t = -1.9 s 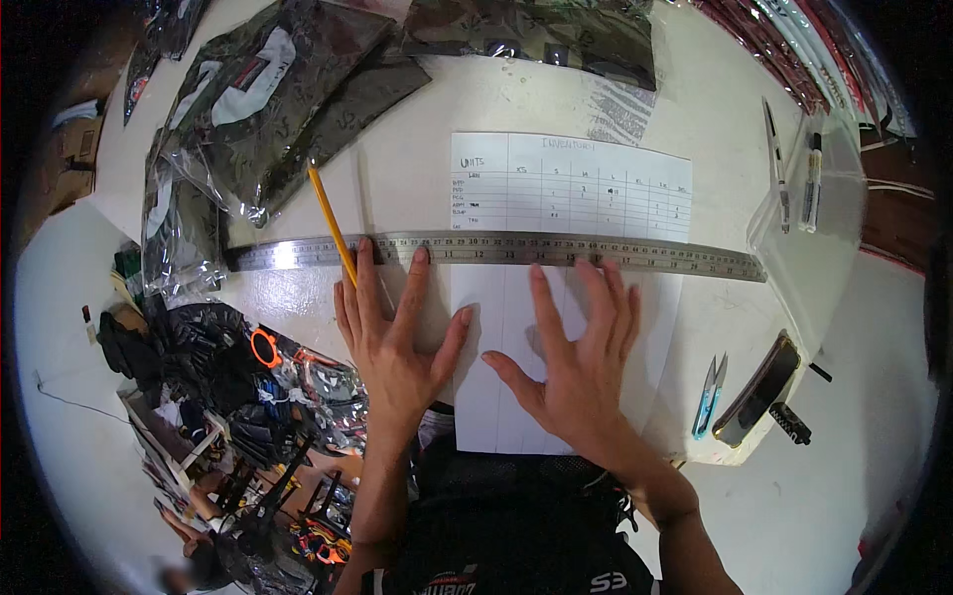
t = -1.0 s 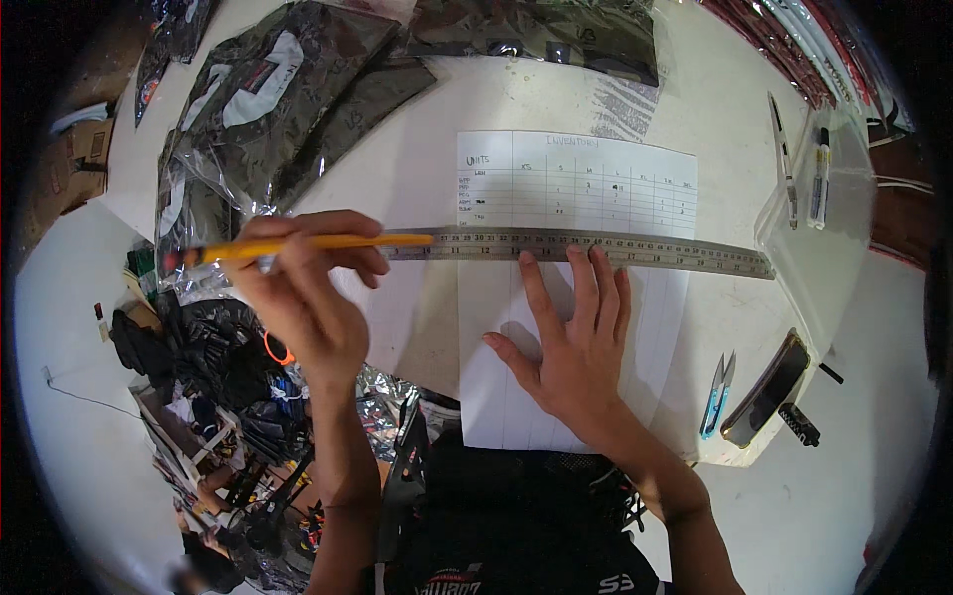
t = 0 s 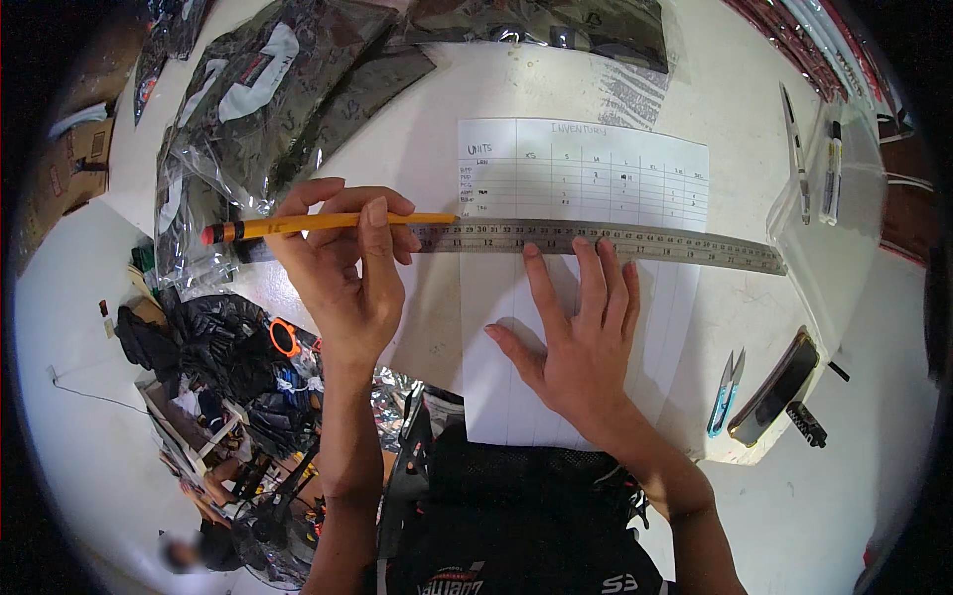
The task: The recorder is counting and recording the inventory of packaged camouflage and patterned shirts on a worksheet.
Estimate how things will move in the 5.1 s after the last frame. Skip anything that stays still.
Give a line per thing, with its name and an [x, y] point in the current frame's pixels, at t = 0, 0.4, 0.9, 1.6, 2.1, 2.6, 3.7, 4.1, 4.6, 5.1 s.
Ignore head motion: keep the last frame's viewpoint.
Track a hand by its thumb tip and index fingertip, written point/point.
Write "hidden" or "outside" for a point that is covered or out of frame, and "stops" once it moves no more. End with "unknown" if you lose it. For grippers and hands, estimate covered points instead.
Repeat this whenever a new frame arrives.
yellow pencil: [328, 223] [329, 215] [328, 216] [346, 202] [393, 191] [472, 158] [734, 149] [679, 122] [424, 279] [424, 275]
long steel ruler: [509, 235] hidden hidden [515, 235] [527, 234] [544, 232] [568, 236] [566, 227] [512, 242] [508, 244]
left hand: [371, 202]/[335, 185] [381, 200]/[336, 174] [381, 198]/[335, 175] [414, 193]/[368, 159] [461, 191]/[425, 148] [531, 175]/[512, 126] [738, 191]/[745, 152] [695, 148]/[716, 122] [446, 303]/[456, 260] [451, 308]/[460, 257]

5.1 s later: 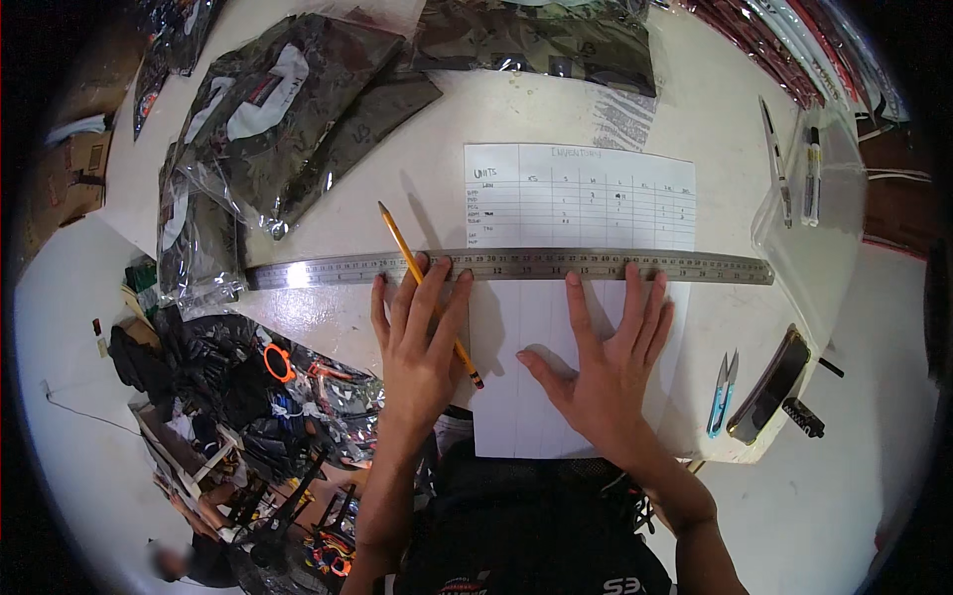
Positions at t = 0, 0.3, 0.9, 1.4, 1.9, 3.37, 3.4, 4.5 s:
yellow pencil: [430, 295] [433, 293] [426, 293] [430, 291] [433, 290] [358, 212] [359, 213] [633, 164]
long steel ruler: [511, 263] [507, 264] [528, 261] [524, 260] [514, 260] [513, 257] [514, 257] [573, 250]
left hand: [456, 327]/[466, 277] [459, 326]/[470, 275] [448, 326]/[470, 276] [462, 330]/[476, 277] [462, 328]/[477, 274] [416, 213]/[409, 210] [416, 213]/[408, 210] [647, 223]/[627, 200]
right hand: [531, 353]/[577, 276] [531, 356]/[580, 276] [519, 358]/[567, 275] [482, 354]/[511, 276] [496, 346]/[513, 274] [493, 338]/[514, 270] [494, 338]/[514, 270] [485, 334]/[503, 277]

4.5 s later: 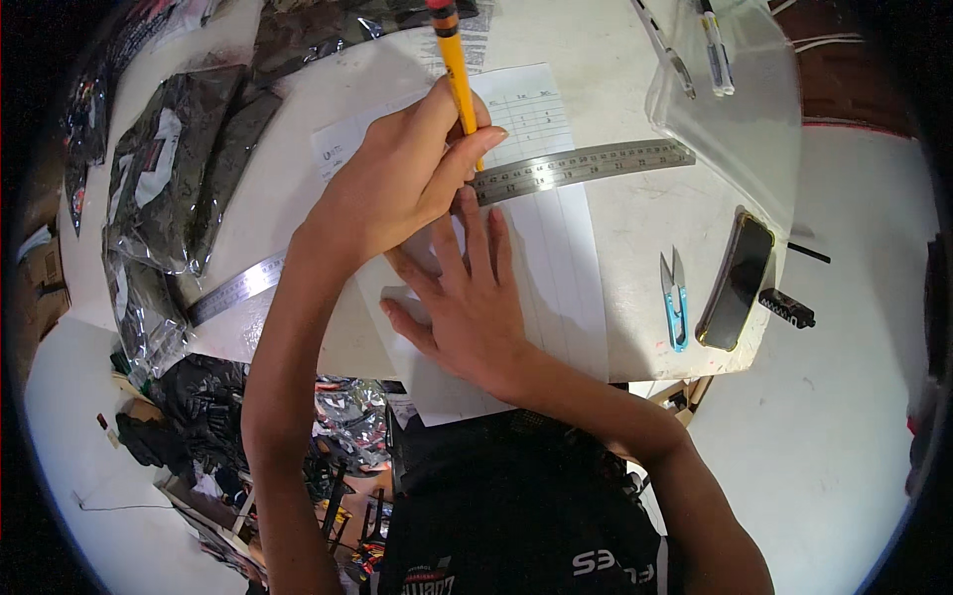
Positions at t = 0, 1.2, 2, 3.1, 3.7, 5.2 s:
yellow pencil: [460, 86] [311, 193] [335, 312] [333, 313] [251, 316] [329, 206]
long steel ruler: [454, 195] [443, 206] [401, 229] [412, 223] hidden [427, 215]
left hand: [494, 138]/[471, 124] [357, 157]/[375, 137] [355, 304]/[344, 261] [350, 305]/[341, 260] [240, 319]/[248, 270] [400, 203]/[385, 201]
right hand: [392, 303]/[389, 243] [399, 302]/[397, 235] [431, 313]/[446, 223] [430, 312]/[442, 224] unknown

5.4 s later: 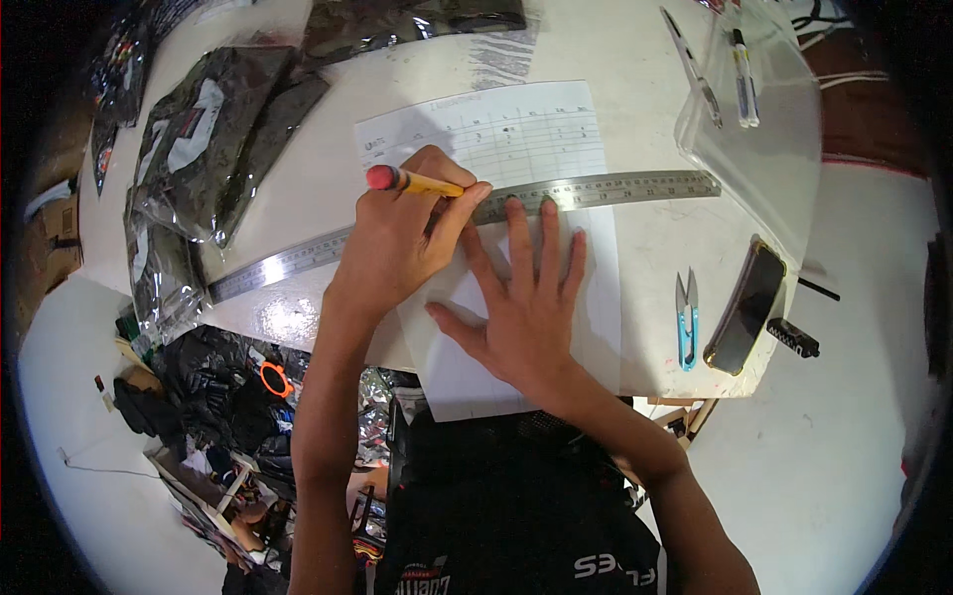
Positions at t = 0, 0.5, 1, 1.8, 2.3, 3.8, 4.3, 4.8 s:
yellow pencil: [420, 183] [569, 145] [419, 154] [381, 301] [389, 298] [383, 58] [250, 90] [475, 34]
long steel ruler: [474, 211] [473, 208] [486, 199] [451, 240] [456, 246] [478, 260] stops
bagged camouflage shirt: [414, 19] [414, 19] [414, 19] [414, 19] [414, 19] [445, 25] [438, 20] [438, 20]
left hand: [480, 197]/[463, 191] [575, 181]/[568, 167] [528, 141]/[539, 124] [401, 285]/[383, 258] [415, 289]/[394, 252] [406, 39]/[395, 3] [234, 50]/[312, 29] [459, 75]/[446, 72]
right hand: [439, 305]/[468, 225] [433, 306]/[467, 247] [432, 307]/[462, 236] [459, 300]/[487, 228] [469, 298]/[506, 230] [441, 56]/outside [532, 30]/outside [653, 156]/[664, 138]

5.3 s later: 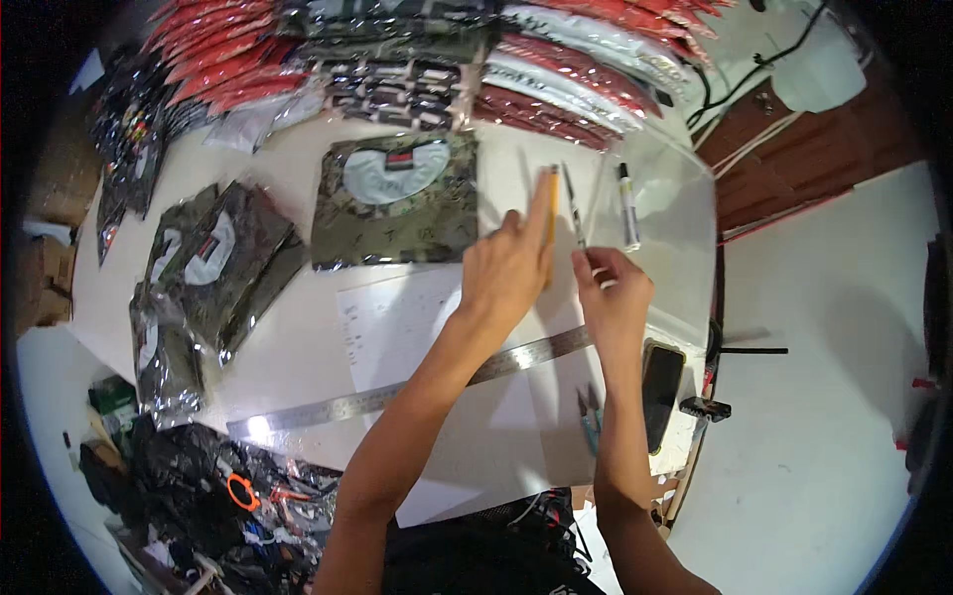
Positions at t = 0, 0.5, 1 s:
yellow pencil: [552, 220] [586, 228] [586, 228]
clear-barrel pen: [576, 216] [319, 414] [356, 433]
left hand: [547, 250]/[541, 190] [331, 386]/[360, 375] [367, 387]/[355, 378]
right hand: [579, 260]/[584, 258] [460, 401]/[462, 368] [457, 402]/[458, 367]

